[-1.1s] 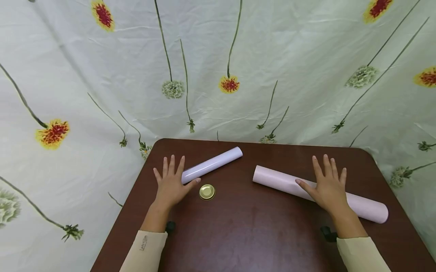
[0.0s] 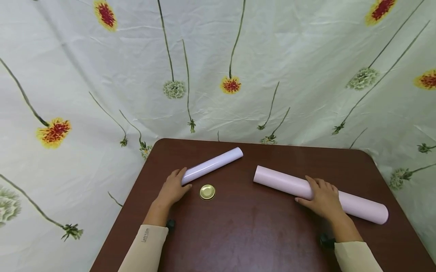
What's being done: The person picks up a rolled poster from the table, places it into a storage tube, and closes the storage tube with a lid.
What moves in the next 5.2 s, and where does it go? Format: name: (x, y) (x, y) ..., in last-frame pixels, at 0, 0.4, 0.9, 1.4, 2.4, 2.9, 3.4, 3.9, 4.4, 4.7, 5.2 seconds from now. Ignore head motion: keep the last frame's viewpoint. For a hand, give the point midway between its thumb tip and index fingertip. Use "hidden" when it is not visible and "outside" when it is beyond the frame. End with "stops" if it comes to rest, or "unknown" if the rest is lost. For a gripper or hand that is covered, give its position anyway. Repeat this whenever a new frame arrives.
rolled white poster: (212, 165) (211, 165) (212, 165) (210, 164) (212, 162) (214, 162) (214, 166) (218, 173) stops
pink storage tube: (318, 194) (318, 194) (319, 197) (319, 197) (320, 196) (323, 194) (326, 189) stops
right hand: (292, 187) (293, 188) (293, 190) (293, 193) (296, 191) (301, 188) (306, 184) (307, 183) (307, 184) stops

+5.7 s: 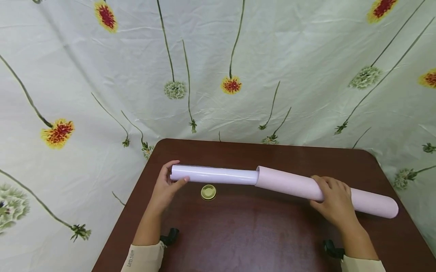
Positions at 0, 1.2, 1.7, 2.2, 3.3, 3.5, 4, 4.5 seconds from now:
rolled white poster: (218, 175) (228, 177) (232, 178) (236, 180) (240, 183) (240, 183) (237, 183) (235, 183)
pink storage tube: (326, 192) (318, 191) (318, 192) (317, 193) (313, 193) (312, 193) (309, 193) (307, 193)
left hand: (176, 170) (182, 169) (183, 170) (186, 171) (190, 174) (191, 174) (193, 176) (196, 177)
right hand: (303, 189) (296, 189) (295, 190) (294, 190) (290, 191) (289, 191) (287, 191) (285, 191)

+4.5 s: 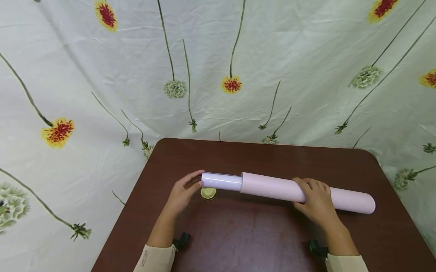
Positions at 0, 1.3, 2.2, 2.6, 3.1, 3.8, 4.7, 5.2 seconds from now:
rolled white poster: (235, 183) (232, 183) (230, 184) (229, 183) (232, 185) (232, 192) stops
left hand: (196, 176) (201, 178) (205, 179) (206, 177) (212, 181) (214, 190) (219, 191) (221, 191)

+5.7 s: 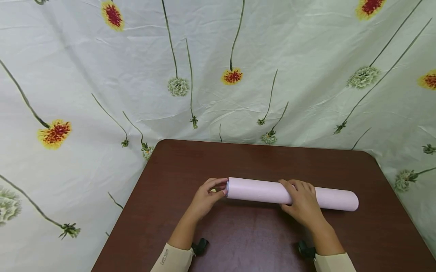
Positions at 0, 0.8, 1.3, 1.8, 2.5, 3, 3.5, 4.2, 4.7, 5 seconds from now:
round gold lid: (212, 190) (212, 190) (212, 190) (212, 190) (209, 193) (208, 190) (212, 187) (218, 186) (221, 185) (221, 184)
left hand: (219, 185) (220, 187) (210, 180) (200, 186) (202, 193) (201, 191) (205, 186) (211, 187) (213, 182) (215, 181)

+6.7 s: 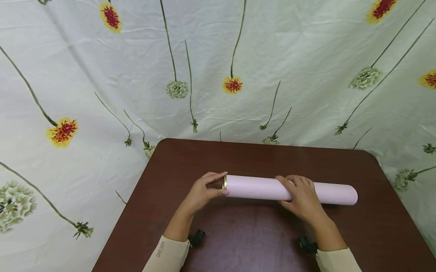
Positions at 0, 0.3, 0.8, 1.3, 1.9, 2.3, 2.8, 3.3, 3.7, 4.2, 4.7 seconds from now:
pink storage tube: (292, 190) (289, 190) (287, 190) (287, 192) (285, 192) (283, 192) (281, 193) (280, 193) (279, 193) (278, 193) (276, 190)
round gold lid: (225, 183) (223, 182) (220, 181) (218, 182) (215, 175) (213, 174) (211, 173) (211, 173) hidden hidden hidden
left hand: (219, 182) (217, 181) (218, 181) (216, 181) (212, 172) (210, 170) (208, 169) (209, 169) (209, 169) (208, 168) (207, 175)
right hand: (269, 188) (266, 188) (265, 188) (272, 191) (278, 193) (275, 193) (273, 193) (271, 193) (270, 194) (268, 193) (269, 189)

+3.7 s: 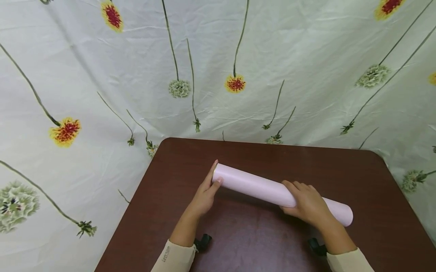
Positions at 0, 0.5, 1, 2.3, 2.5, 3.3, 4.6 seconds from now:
pink storage tube: (283, 194) (281, 194) (280, 190) (260, 180) (259, 179) (258, 184) (258, 184)
left hand: (211, 169) (210, 169) (209, 175) (194, 171) (194, 170) (196, 176) (195, 176)
right hand: (273, 195) (271, 194) (272, 190) (302, 182) (300, 181) (297, 185) (297, 184)

